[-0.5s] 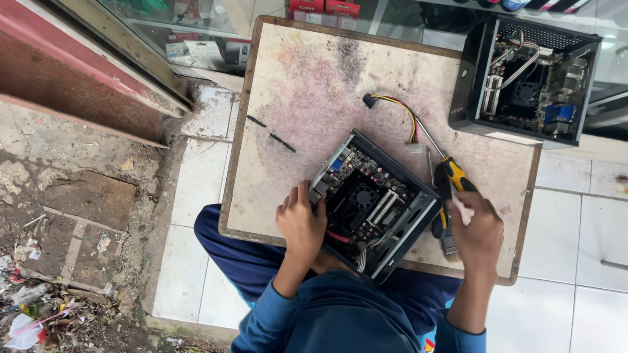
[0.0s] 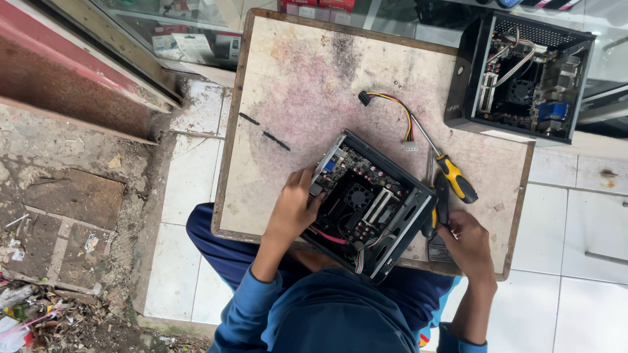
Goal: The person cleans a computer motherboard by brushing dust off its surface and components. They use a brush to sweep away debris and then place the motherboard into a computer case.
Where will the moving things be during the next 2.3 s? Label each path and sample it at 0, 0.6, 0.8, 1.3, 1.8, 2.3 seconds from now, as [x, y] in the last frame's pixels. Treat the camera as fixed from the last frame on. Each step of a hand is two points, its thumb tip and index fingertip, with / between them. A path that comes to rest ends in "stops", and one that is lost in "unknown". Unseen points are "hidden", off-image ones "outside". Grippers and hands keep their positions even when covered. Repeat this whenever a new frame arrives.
open black computer case with motherboard: [365, 206] [353, 208] [351, 207] stops
black-handled paintbrush: [441, 216] [378, 213] [339, 201] [401, 198] [385, 199] [411, 194]
left hand: [322, 193]/[317, 167] [313, 209]/[295, 158] [306, 207]/[297, 155] stops
right hand: [436, 227]/[447, 223] [373, 213]/[365, 207] [344, 187]/[318, 171] [381, 181]/[376, 180] [375, 197]/[369, 192] [392, 193]/[388, 190]

